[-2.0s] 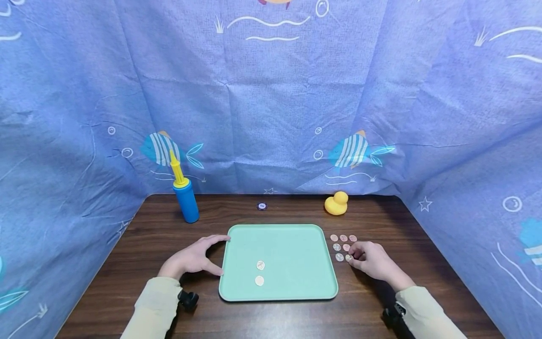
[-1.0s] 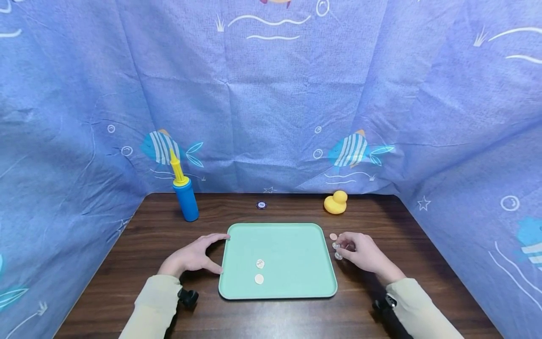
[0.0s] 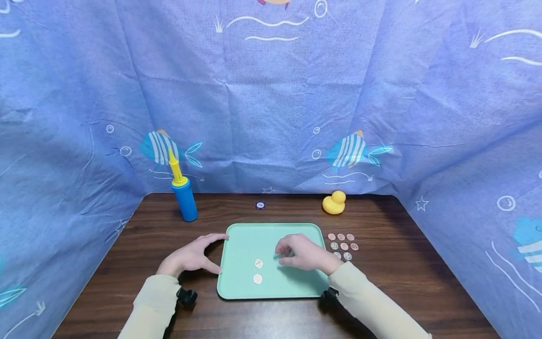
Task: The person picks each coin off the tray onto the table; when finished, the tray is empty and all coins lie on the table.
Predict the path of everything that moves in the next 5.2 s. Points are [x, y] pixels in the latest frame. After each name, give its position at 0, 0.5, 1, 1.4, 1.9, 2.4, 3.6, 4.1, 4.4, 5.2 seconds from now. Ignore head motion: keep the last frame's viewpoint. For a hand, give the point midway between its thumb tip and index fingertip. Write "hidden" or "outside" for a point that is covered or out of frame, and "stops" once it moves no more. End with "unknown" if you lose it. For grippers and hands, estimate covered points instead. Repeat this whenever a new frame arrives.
silver coin: [258, 264] [258, 264] [257, 265] [257, 266] [257, 266] [258, 266] [263, 262] [284, 259] [301, 254] [335, 252]
right hand: [278, 261] [259, 265] [254, 268] [255, 267] [257, 268] [259, 270] [263, 266] [282, 263] [301, 256] [341, 254]

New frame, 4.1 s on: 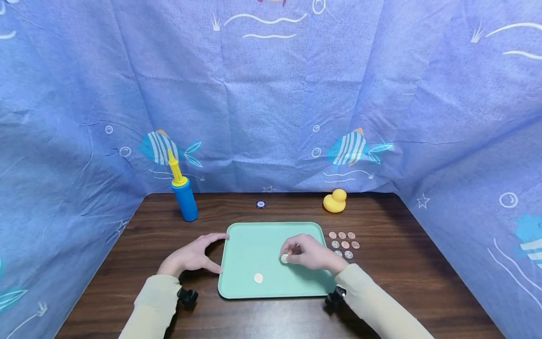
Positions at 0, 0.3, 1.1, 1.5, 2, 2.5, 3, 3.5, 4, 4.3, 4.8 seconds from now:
silver coin: [285, 258] [302, 253] [336, 251] [352, 252] [359, 255] stops
right hand: [283, 262] [301, 255] [341, 253] [355, 253] [362, 255] [360, 256] [360, 257] [360, 257] [343, 245] [322, 248] [287, 258]

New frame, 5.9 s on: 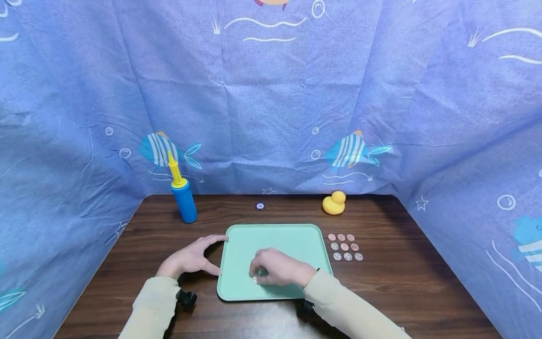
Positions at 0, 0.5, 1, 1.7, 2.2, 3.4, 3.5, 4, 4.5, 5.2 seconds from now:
silver coin: [256, 280] [255, 279] [254, 278] [256, 276] [257, 276] [286, 265] [291, 264] [319, 260] [338, 264] [341, 269]
right hand: [252, 281] [253, 280] [253, 281] [254, 279] [253, 280] [284, 269] [290, 267] [320, 263] [338, 264] [343, 270]

